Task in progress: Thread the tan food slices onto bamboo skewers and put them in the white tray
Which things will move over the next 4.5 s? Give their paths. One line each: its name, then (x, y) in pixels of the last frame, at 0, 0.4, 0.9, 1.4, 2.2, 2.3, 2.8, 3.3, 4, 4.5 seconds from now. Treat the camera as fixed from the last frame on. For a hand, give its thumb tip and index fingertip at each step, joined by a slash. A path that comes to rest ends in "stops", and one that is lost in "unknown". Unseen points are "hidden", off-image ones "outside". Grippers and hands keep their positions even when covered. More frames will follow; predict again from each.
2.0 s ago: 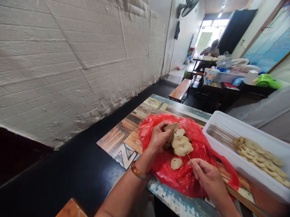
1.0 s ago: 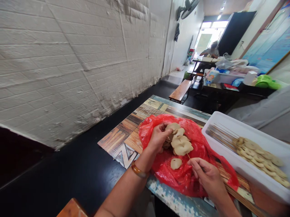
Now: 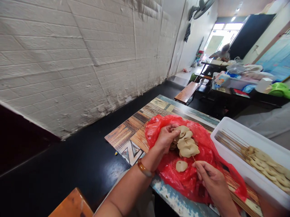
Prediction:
bamboo skewer with tan food slices: (187, 145) (187, 145) (187, 144) (188, 144) (186, 142) (186, 142) (186, 142) (190, 138) (191, 138) (193, 139)
left hand: (183, 131)/(180, 129) (184, 131)/(181, 129) (185, 131)/(182, 130) (182, 128)/(181, 128) (184, 130)/(183, 129) (184, 130)/(183, 129) (184, 130)/(183, 129) (193, 137)/(191, 129) (195, 137)/(192, 133) (198, 142)/(194, 137)

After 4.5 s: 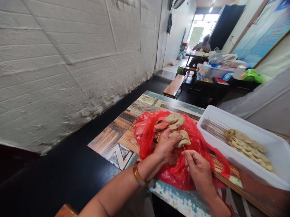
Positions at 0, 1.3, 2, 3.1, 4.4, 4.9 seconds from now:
bamboo skewer with tan food slices: (180, 133) (176, 138) (178, 137) (174, 141) stops
left hand: (184, 136)/(181, 130) (174, 127)/(172, 125) (175, 128)/(173, 121) (168, 124)/(167, 122) stops
right hand: (185, 153)/(182, 157) (182, 155)/(180, 160) stops

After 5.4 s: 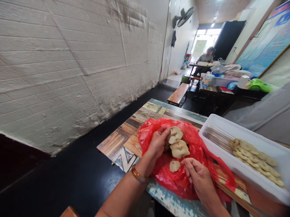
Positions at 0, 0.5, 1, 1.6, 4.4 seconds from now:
bamboo skewer with tan food slices: (178, 145) (179, 145) (180, 143) (178, 133) hidden
left hand: (171, 130)/(172, 130) (172, 132)/(172, 134) (181, 138)/(180, 133) (179, 132)/(175, 127) (161, 169)/(161, 162)
right hand: (185, 161)/(183, 165) (186, 160)/(184, 165) (186, 157)/(182, 161) (191, 152)/(185, 153) unknown

